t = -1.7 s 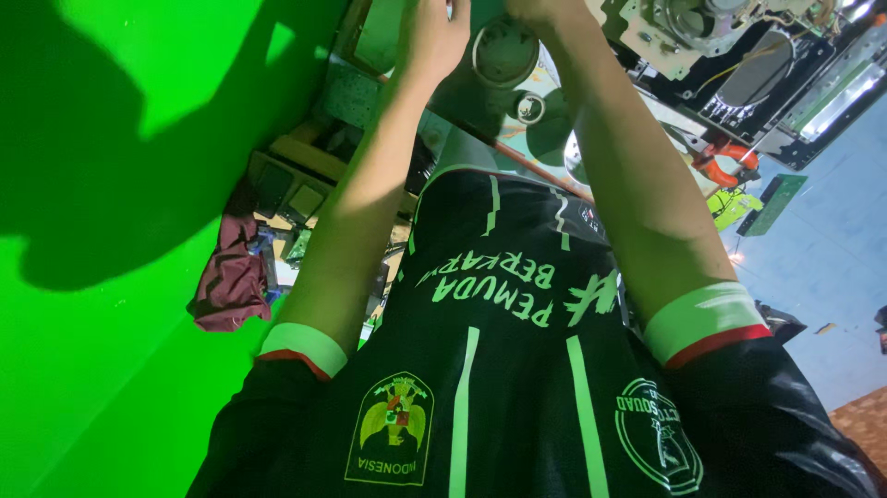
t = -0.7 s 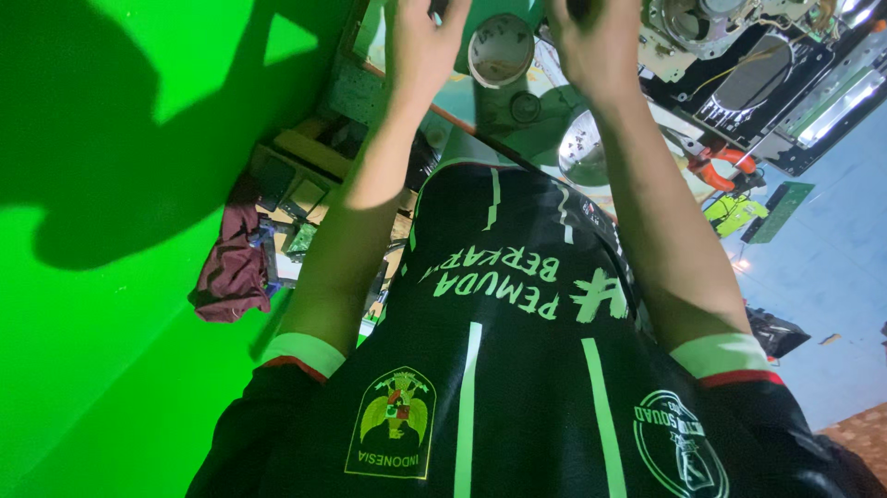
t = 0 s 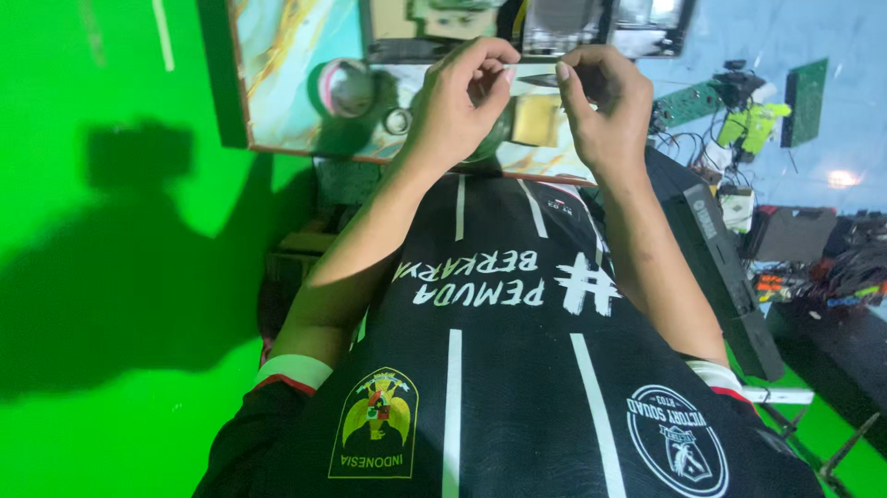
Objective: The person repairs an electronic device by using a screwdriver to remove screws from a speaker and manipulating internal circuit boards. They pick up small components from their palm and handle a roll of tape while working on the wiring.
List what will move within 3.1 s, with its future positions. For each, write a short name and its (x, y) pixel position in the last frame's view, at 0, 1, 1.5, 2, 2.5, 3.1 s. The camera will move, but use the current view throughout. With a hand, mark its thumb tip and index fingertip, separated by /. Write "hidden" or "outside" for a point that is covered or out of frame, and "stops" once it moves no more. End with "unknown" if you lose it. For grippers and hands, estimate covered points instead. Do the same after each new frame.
left hand: (512, 73)/(506, 66) (592, 88)/(576, 101) (624, 105)/(599, 117) (627, 111)/(603, 119) (610, 95)/(577, 110) (510, 44)/(494, 37)
right hand: (560, 68)/(567, 69) (695, 73)/(695, 77) (728, 95)/(722, 99) (749, 113)/(741, 114) (754, 62)/(744, 66) (611, 9)/(605, 12)

